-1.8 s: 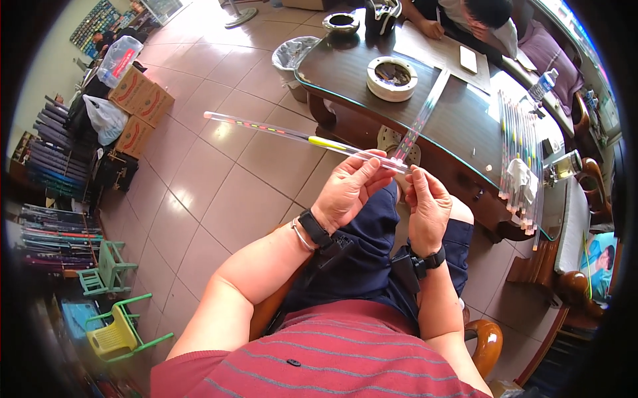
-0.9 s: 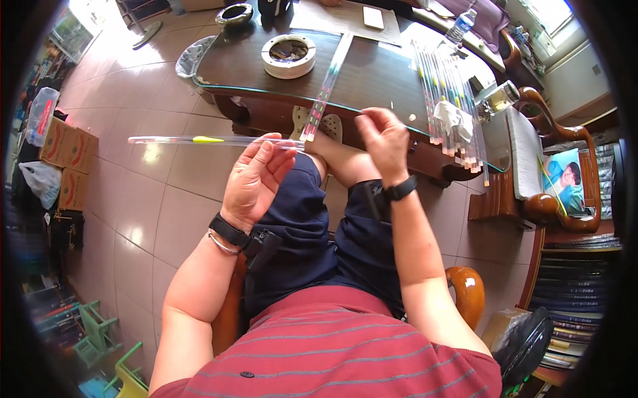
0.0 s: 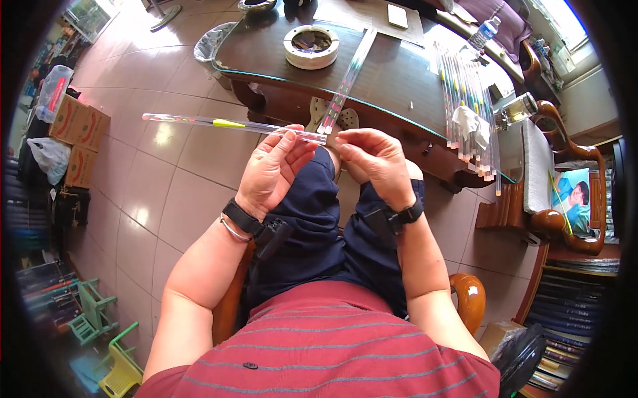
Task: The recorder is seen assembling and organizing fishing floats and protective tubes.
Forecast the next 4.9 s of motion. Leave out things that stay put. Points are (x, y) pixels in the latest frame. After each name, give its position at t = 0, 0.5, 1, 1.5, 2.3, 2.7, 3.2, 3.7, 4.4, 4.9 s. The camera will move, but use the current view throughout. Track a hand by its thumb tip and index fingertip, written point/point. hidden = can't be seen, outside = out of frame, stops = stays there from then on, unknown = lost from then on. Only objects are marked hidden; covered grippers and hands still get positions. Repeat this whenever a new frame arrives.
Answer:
clear tube with yellow float: (235, 124) (222, 126) (223, 125) (218, 126) (234, 120) (226, 122) (286, 103) (292, 75) (456, 104) (452, 93)
small pink tube cap: (338, 140) (331, 147) (332, 148) (330, 149) (330, 159) (328, 159) (331, 165) hidden hidden hidden
left hand: (287, 133)/(301, 127) (292, 134)/(305, 129) (293, 135)/(306, 130) (295, 136)/(307, 130) (298, 140)/(310, 135) (299, 141)/(312, 139) (298, 144)/(308, 143) (316, 163)/(316, 162) (323, 173)/(328, 174) (323, 174)/(327, 175)
right hand: (345, 148)/(342, 135) (337, 150)/(334, 138) (339, 153)/(335, 141) (339, 151)/(335, 141) (340, 158)/(330, 145) (338, 160)/(330, 148) (331, 168)/(324, 158) (326, 183)/(327, 175) (437, 155)/(433, 160) (434, 140)/(430, 147)

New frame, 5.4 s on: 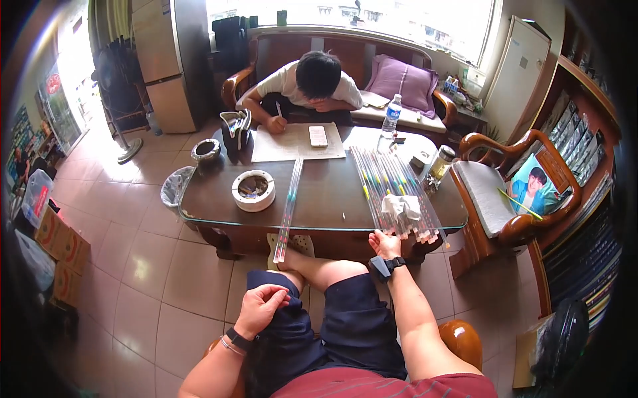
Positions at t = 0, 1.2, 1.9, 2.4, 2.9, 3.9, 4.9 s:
clear protective tube: (291, 209) (290, 207) (290, 209) (247, 220) (214, 267) (208, 269) (205, 266)
striped float antenna: (284, 242) (284, 239) (285, 242) (272, 255) (261, 276) (253, 269) (256, 271)
teal float body: (293, 196) (293, 196) (292, 197) (242, 210) (193, 262) (186, 268) (186, 262)
small pink tube cap: (281, 260) (280, 258) (283, 261) (285, 273) (292, 279) (283, 268) (287, 274)
left hand: (284, 291)/(288, 291) (286, 289)/(290, 289) (286, 291)/(291, 290) (274, 279)/(273, 269) (249, 270)/(256, 268) (241, 266)/(246, 262) (248, 268)/(253, 262)
right hand: (376, 230)/(376, 231) (284, 243)/(285, 250) (282, 249)/(283, 254) (294, 282)/(290, 279) (345, 214)/(349, 212) (301, 265)/(294, 265) (295, 271)/(290, 271)

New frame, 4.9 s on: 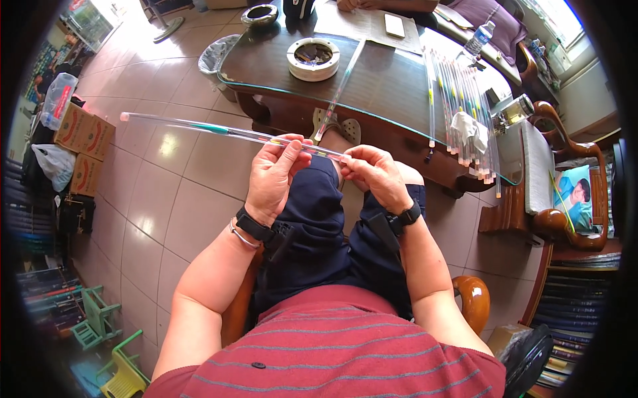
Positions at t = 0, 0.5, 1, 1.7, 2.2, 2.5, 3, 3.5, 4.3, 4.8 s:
clear protective tube: (237, 133) (238, 114) (251, 110) (252, 125) (251, 127) (241, 127) (258, 131) stops
striped float antenna: (304, 147) (302, 152) (307, 156) (307, 157) (308, 158) (293, 142) (307, 162) stops
teal float body: (214, 128) (230, 110) (242, 101) (236, 117) (233, 121) (215, 121) (233, 115) (238, 113) (232, 118) (233, 117)
small pink tube cap: (346, 159) (340, 174) (337, 183) hidden hidden hidden hidden hidden hidden hidden
left hand: (293, 142)/(300, 136) (304, 148)/(309, 141) (309, 151)/(313, 148) (294, 142)/(301, 143) (286, 141)/(294, 142) (262, 128)/(271, 130) (284, 142)/(291, 145) stops
right hand: (348, 158)/(341, 157) (340, 172)/(333, 182) (338, 182)/(340, 194) (343, 174)/(341, 193) (339, 173)/(344, 191) (385, 146)/(383, 164) (409, 114)/(418, 121) (422, 109)/(433, 117) (413, 111)/(411, 105) (425, 111)/(426, 108)

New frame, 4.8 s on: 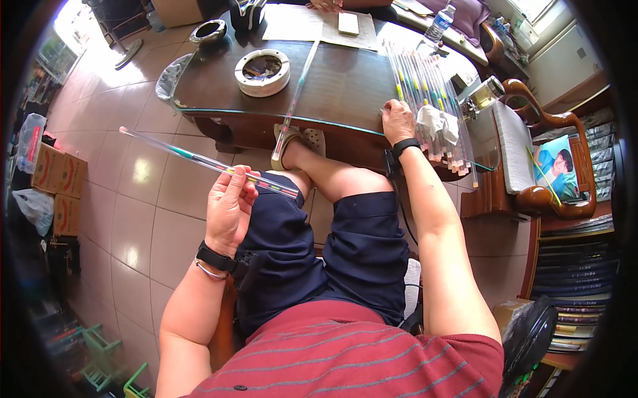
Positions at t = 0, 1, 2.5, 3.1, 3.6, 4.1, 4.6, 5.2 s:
clear protective tube: (207, 162) (170, 152) (232, 143) (296, 131) (319, 95) stops
striped float antenna: (266, 184) (267, 184) (351, 122) (303, 130) (312, 99) (317, 106) (216, 131) (224, 133)
teal float body: (182, 153) (198, 157) (339, 210) (322, 207) (305, 203) (288, 199) (271, 195) (279, 203)
left hand: (238, 168)/(247, 168) (252, 176)/(253, 169) (265, 186)/(268, 193) (273, 186)/(286, 184) (266, 185)/(279, 187) (278, 192)/(278, 185) (259, 180)/(270, 177) (262, 191)/(280, 189)
right hand: (387, 109)/(388, 106) (303, 189)/(291, 190) (312, 206)/(311, 201) (295, 212)/(294, 212) (305, 146)/(310, 155) (308, 167)/(302, 159) (275, 206)/(266, 210) (292, 207)/(277, 221)

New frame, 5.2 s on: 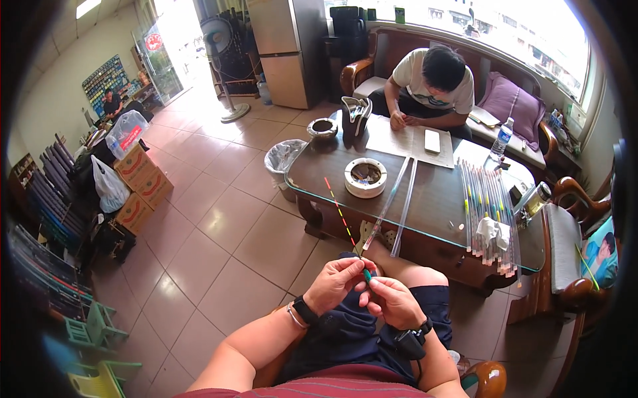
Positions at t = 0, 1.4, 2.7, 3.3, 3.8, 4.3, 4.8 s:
striped float antenna: (342, 217) (348, 215) (327, 216) (309, 222) (325, 229) (326, 226) (324, 221)
teal float body: (367, 275) (368, 268) (363, 272) (413, 241) (420, 208) stops
small silver pin battery: (451, 224) (451, 224) (451, 224) (451, 224) (451, 224) (451, 221) (421, 237)
left hand: (358, 264)/(370, 266) (356, 253)/(367, 255) (354, 261)/(358, 263) (345, 251)/(349, 251) (356, 263)/(362, 261) (353, 260)/(360, 257) (346, 256)/(354, 252)
right hand: (375, 280)/(362, 287) (369, 275)/(356, 280) (364, 281)/(358, 283) (414, 250)/(416, 251) (426, 215)/(424, 213) (456, 219)/(459, 218) (456, 211)/(459, 210)

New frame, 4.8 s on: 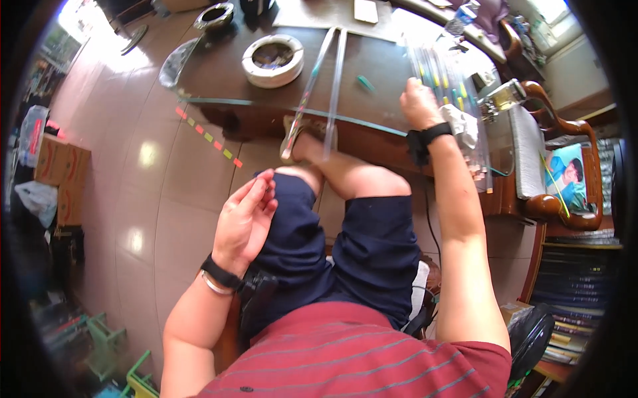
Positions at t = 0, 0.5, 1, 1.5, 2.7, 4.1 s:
striped float antenna: (214, 142) (222, 159) (220, 160) (220, 163) (225, 159) (217, 148)
teal float body: (366, 83) (366, 83) (366, 83) (366, 83) (350, 107) (290, 185)
small silver pin battery: (363, 137) (281, 201) (283, 199) (285, 196) (284, 194) (277, 190)
right hand: (407, 93)/(411, 93) (292, 200)/(287, 192) (300, 193)/(295, 188) (300, 191)/(297, 187) (370, 113)/(374, 109) (290, 190)/(286, 191)

